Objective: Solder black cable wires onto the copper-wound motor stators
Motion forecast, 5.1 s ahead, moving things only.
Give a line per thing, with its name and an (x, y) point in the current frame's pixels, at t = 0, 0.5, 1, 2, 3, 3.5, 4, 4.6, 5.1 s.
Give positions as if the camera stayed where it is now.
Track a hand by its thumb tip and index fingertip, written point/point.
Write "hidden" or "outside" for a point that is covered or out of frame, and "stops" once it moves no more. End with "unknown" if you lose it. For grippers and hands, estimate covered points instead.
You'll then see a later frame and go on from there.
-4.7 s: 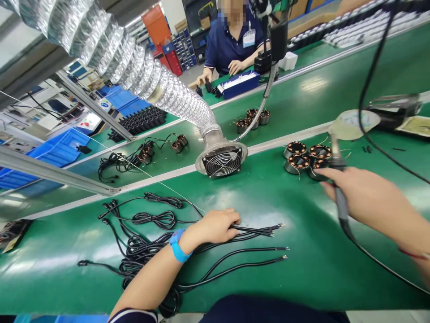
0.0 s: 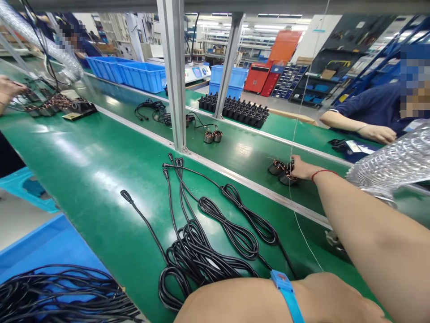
cluster of copper-wound stators: (284, 170) (272, 169) (274, 169) outside outside outside hidden hidden hidden
left hand: outside outside outside (358, 307)/(336, 301) outside outside outside/(396, 316) outside outside
right hand: (281, 167)/(285, 164) (268, 170)/(268, 165) (272, 170)/(267, 166) outside unknown

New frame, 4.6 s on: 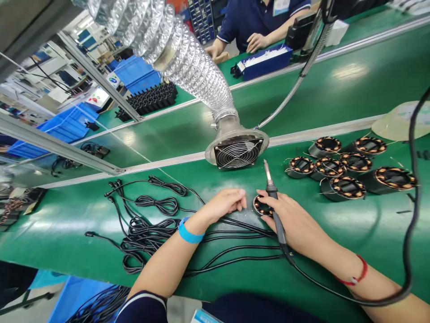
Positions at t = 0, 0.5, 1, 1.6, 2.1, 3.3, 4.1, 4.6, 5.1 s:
soldering iron: (275, 209) (276, 207) (275, 208) (282, 201) (314, 213) (292, 216) (317, 238) (313, 238) (308, 232)
copper-wound motor stator: (263, 205) (264, 205) (264, 205) (269, 200) stops
left hand: (248, 191)/(246, 206) (256, 194)/(252, 201) (258, 198)/(254, 209) (261, 227)/(264, 224) (257, 218)/(251, 218) (267, 219)/(260, 229) (249, 194)/(246, 198) stops
right hand: (263, 212)/(256, 202) (263, 210)/(257, 198) (261, 211)/(255, 198) (270, 207)/(261, 192) (286, 211)/(283, 190) (264, 216)/(268, 199) (288, 222)/(291, 217) (285, 223)/(288, 217) (282, 221)/(285, 211)

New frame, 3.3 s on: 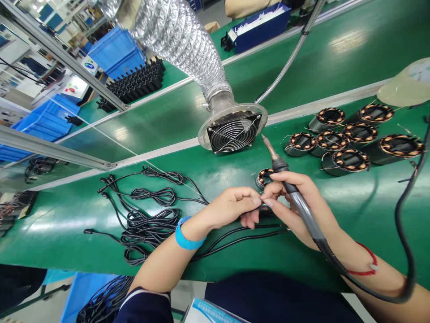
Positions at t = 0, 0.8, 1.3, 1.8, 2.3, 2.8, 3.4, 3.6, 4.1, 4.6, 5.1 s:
soldering iron: (296, 195) (321, 215) (317, 215) (312, 210) (280, 188) (276, 185) (322, 212) (332, 231) (328, 231) (327, 231) (321, 221)
left hand: (268, 201)/(261, 211) (248, 177)/(245, 181) (248, 175)/(245, 180) (248, 176)/(246, 180) (249, 176)/(247, 181) (247, 177)/(244, 181) (251, 187)/(251, 190) (253, 188)/(252, 191) stops
right hand: (265, 198)/(269, 179) (290, 201)/(294, 196) (286, 203)/(290, 196) (283, 201)/(287, 190) (262, 186)/(258, 165) (258, 185)/(256, 165) (293, 203)/(296, 190) (300, 215)/(305, 212) (296, 218)/(300, 214) (297, 218)/(300, 213) (287, 207)/(285, 189)

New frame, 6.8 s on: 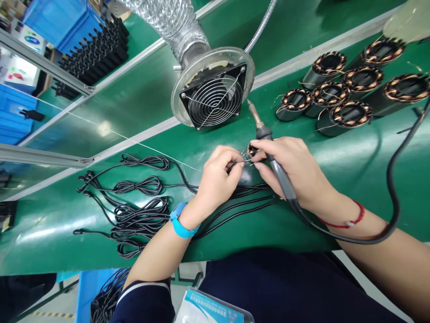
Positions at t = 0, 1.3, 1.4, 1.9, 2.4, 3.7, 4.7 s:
soldering iron: (274, 161) (326, 207) (326, 206) (343, 201) (328, 208) (287, 149) (274, 159)
coiled black cable: (146, 162) (156, 161) (156, 162) (153, 162) (156, 162) (151, 161) (151, 161)
copper-wound motor stator: (257, 152) (261, 151) (261, 151) (261, 151) (261, 151) (260, 151) (259, 165)
left hand: (238, 163)/(243, 167) (244, 167)/(245, 170) (244, 167)/(245, 169) (244, 167)/(245, 169) (244, 168)/(245, 170) (243, 166)/(245, 169) (257, 164)/(244, 168)
right hand: (257, 162)/(249, 141) (295, 197)/(298, 196) (295, 197)/(299, 196) (307, 195)/(296, 182) (300, 202)/(292, 194) (264, 160)/(261, 137) (256, 169)/(248, 151)

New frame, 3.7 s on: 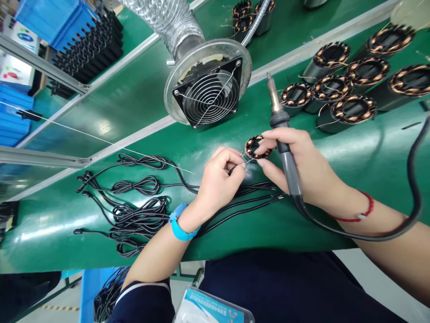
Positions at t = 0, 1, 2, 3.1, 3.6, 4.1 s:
soldering iron: (285, 148) (272, 158) (298, 100) (271, 165) (277, 161) (276, 160)
coiled black cable: (144, 161) (143, 162) (127, 163) (141, 162) stops
copper-wound motor stator: (257, 149) (257, 163) (180, 132) stops
copper-wound motor stator: (294, 99) (294, 99) (285, 102) (255, 164) (263, 159) (264, 160)
left hand: (240, 165)/(242, 169) (254, 164)/(241, 167) (161, 140)/(165, 137) (239, 168)/(237, 172) (262, 161)/(245, 166) (245, 159)/(240, 163)
right hand: (261, 160)/(258, 136) (253, 168)/(245, 150) (285, 116)/(276, 102) (259, 173)/(247, 157) (257, 170)/(251, 151) (258, 168)/(254, 152)

